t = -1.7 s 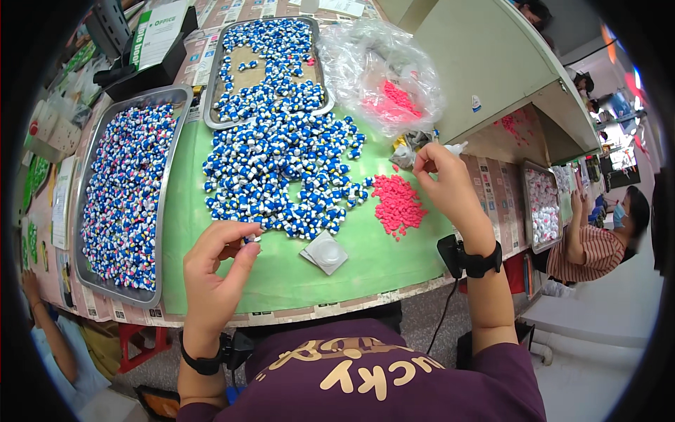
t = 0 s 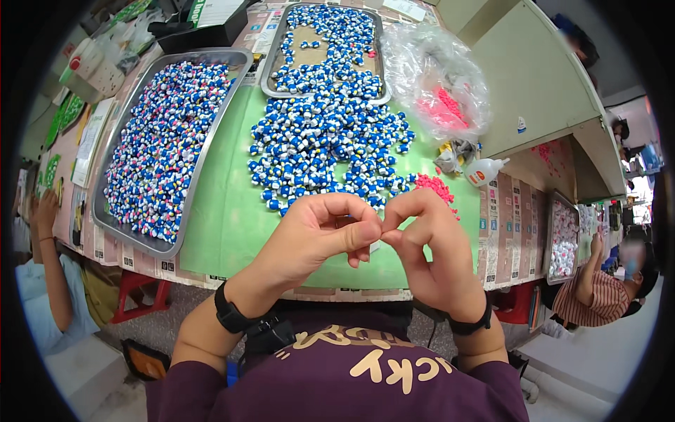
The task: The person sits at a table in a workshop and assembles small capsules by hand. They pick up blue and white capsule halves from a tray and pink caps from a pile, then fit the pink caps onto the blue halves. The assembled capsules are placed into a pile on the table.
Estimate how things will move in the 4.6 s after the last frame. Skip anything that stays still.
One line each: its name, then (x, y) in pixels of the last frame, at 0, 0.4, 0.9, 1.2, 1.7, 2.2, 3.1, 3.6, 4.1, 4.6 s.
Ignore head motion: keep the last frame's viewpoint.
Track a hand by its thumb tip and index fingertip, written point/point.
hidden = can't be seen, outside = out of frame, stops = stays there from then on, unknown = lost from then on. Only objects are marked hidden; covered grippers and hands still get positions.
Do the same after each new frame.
blue and white capsule piece: hidden (308, 194) (353, 205) (366, 207) (249, 194) hidden hidden hidden hidden hidden
tiny pink cap: hidden hidden hidden hidden hidden hidden hidden (394, 249) (372, 245) (377, 237)
left hand: (373, 225)/(376, 228) (307, 208)/(308, 183) (344, 224)/(340, 200) (360, 228)/(355, 204) (248, 210)/(234, 200) (253, 215)/(249, 197) (291, 222)/(294, 213) (383, 253)/(394, 248) (364, 252)/(367, 245) (358, 238)/(360, 228)
right hand: (391, 236)/(401, 240) (393, 228)/(386, 228) (382, 214)/(407, 214) (381, 211)/(407, 215) (415, 193)/(438, 189) (426, 210)/(427, 209) (428, 220)/(429, 218) (395, 251)/(425, 257) (379, 247)/(410, 246) (387, 233)/(410, 238)

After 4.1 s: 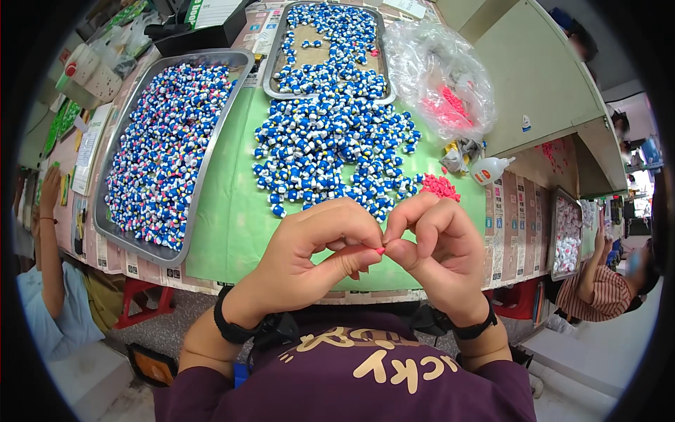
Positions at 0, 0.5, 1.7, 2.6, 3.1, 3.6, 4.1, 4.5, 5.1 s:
blue and white capsule piece: hidden hidden hidden (305, 209) (306, 216) (304, 219) (309, 217) (314, 214) (322, 210)
left hand: (374, 257)/(377, 250) (367, 243)/(369, 233) (353, 229)/(350, 206) (191, 193)/(181, 180) (314, 222)/(312, 207) (305, 223)/(305, 215) (376, 256)/(382, 253) (380, 255)/(385, 246) (320, 223)/(326, 201)
right hand: (389, 253)/(421, 251) (396, 237)/(420, 242) (373, 220)/(401, 227) (431, 216)/(430, 214) (421, 212)/(424, 211) (424, 218)/(426, 215) (413, 259)/(425, 263) (403, 250)/(423, 251) (401, 235)/(400, 234)

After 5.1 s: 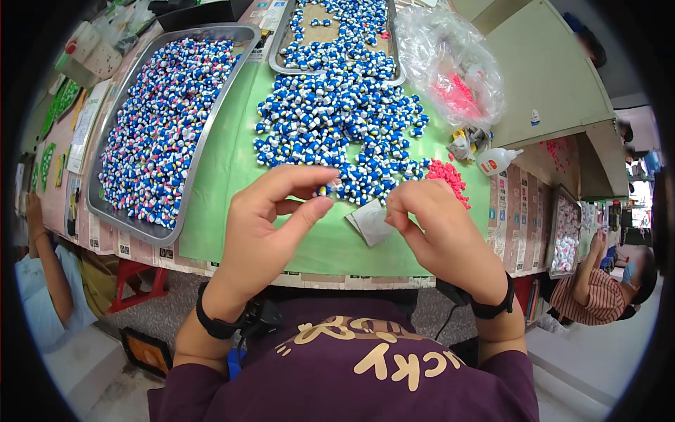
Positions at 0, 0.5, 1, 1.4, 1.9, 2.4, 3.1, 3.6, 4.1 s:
blue and white capsule piece: (328, 189) (342, 192) (375, 201) (208, 167) hidden hidden hidden hidden hidden
blue and white capsule piece: (282, 187) (282, 187) (282, 187) (282, 187) (282, 188) (293, 193) (317, 196) (336, 198) (355, 196)
tiny pink cap: hidden hidden hidden hidden hidden hidden (391, 231) (390, 220) (390, 210)
left hand: (325, 202)/(333, 178) (335, 209)/(333, 184) (366, 222)/(368, 201) (208, 180)/(199, 176) (265, 196)/(266, 183) (293, 204)/(300, 191) (379, 237)/(386, 227) (334, 213)/(347, 189) (343, 212)/(348, 187)
right hand: (407, 220)/(407, 218) (402, 214)/(419, 214) (385, 218)/(415, 228) (450, 182)/(465, 182) (437, 193)/(438, 193) (425, 208)/(435, 207) (402, 229)/(425, 226) (404, 214)/(418, 209) (402, 210)/(428, 206)

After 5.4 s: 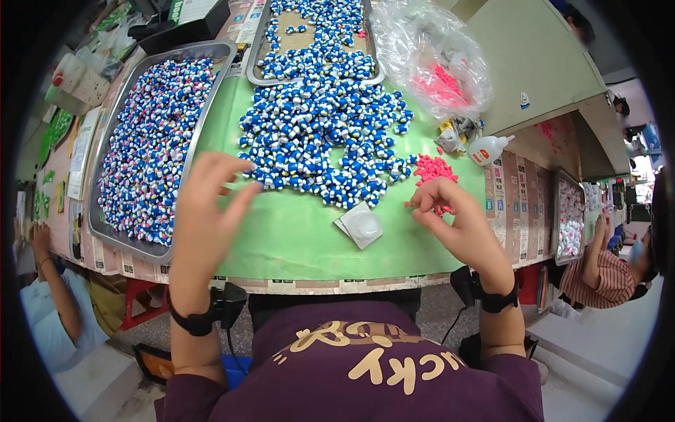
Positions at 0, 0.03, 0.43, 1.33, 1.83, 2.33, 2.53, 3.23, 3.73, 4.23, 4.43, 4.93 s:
blue and white capsule piece: hidden hidden (257, 189) hidden hidden hidden (303, 198) (354, 212) (264, 197) hidden hidden hidden
left hand: (226, 180)/(217, 161) (244, 188)/(238, 168) (255, 196)/(253, 183) (345, 239)/(357, 228) (360, 263)/(368, 254) (326, 218)/(335, 201) (305, 214)/(302, 182) (353, 227)/(350, 206) (260, 209)/(251, 206) (208, 183)/(199, 162) (275, 201)/(276, 179) (268, 203)/(266, 187)
right hand: (424, 213)/(433, 207) (427, 209)/(436, 204) (432, 207)/(431, 202) (402, 228)/(407, 220) (379, 256)/(403, 247) (397, 210)/(396, 209) (396, 215)/(389, 214) (376, 215)/(395, 219) (426, 192)/(446, 187) (432, 188)/(431, 185) (458, 154)/(459, 150) (441, 188)/(443, 181)

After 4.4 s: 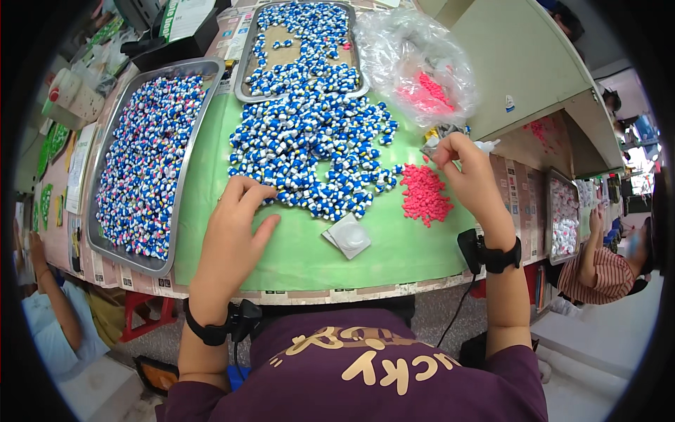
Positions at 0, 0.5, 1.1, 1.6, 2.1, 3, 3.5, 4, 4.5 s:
blue and white capsule piece: hidden (252, 212) (292, 215) (315, 220) (338, 226) (324, 223) (332, 223) (327, 245) (351, 245)
tiny pink cap: hidden hidden hidden hidden (352, 244) (339, 235) (332, 230) (326, 257) (350, 256)
left hand: (266, 214)/(267, 193) (260, 216)/(257, 201) (293, 231)/(297, 192) (360, 258)/(367, 252) (337, 248)/(345, 239) (321, 240)/(316, 214) (330, 242)/(326, 229) (322, 259)/(315, 253) (338, 261)/(337, 249)
right hand: (445, 161)/(445, 158) (428, 196)/(429, 190) (412, 204)/(412, 200) (384, 254)/(393, 255) (368, 242)/(394, 239) (356, 236)/(389, 238) (339, 235)/(369, 233) (391, 227)/(420, 228) (358, 261)/(385, 270)

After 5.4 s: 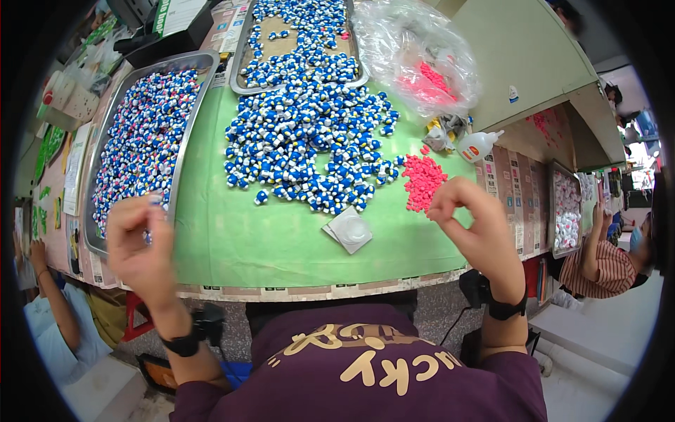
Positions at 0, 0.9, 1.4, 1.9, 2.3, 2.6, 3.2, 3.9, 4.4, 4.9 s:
blue and white capsule piece: (262, 197) (258, 208) (276, 207) (302, 205) (290, 201) (337, 204) (337, 215) hidden hidden hidden
blue and white capsule piece: hidden hidden hidden hidden hidden hidden hidden hidden (267, 201) (292, 201)
left hand: (159, 209)/(149, 204) (264, 214)/(266, 198) (367, 248)/(375, 243) (307, 214)/(314, 194) (289, 216)/(290, 185) (336, 227)/(325, 197) (334, 236)/(326, 224) (222, 192)/(215, 176) (273, 208)/(272, 198) (341, 248)/(345, 236)
right hand: (437, 215)/(446, 212) (414, 217)/(419, 210) (385, 243)/(413, 255) (385, 226)/(384, 223) (380, 225)/(375, 223) (360, 222)/(386, 227) (348, 223)/(379, 209) (425, 208)/(427, 206) (420, 214)/(423, 211) (368, 250)/(375, 251)

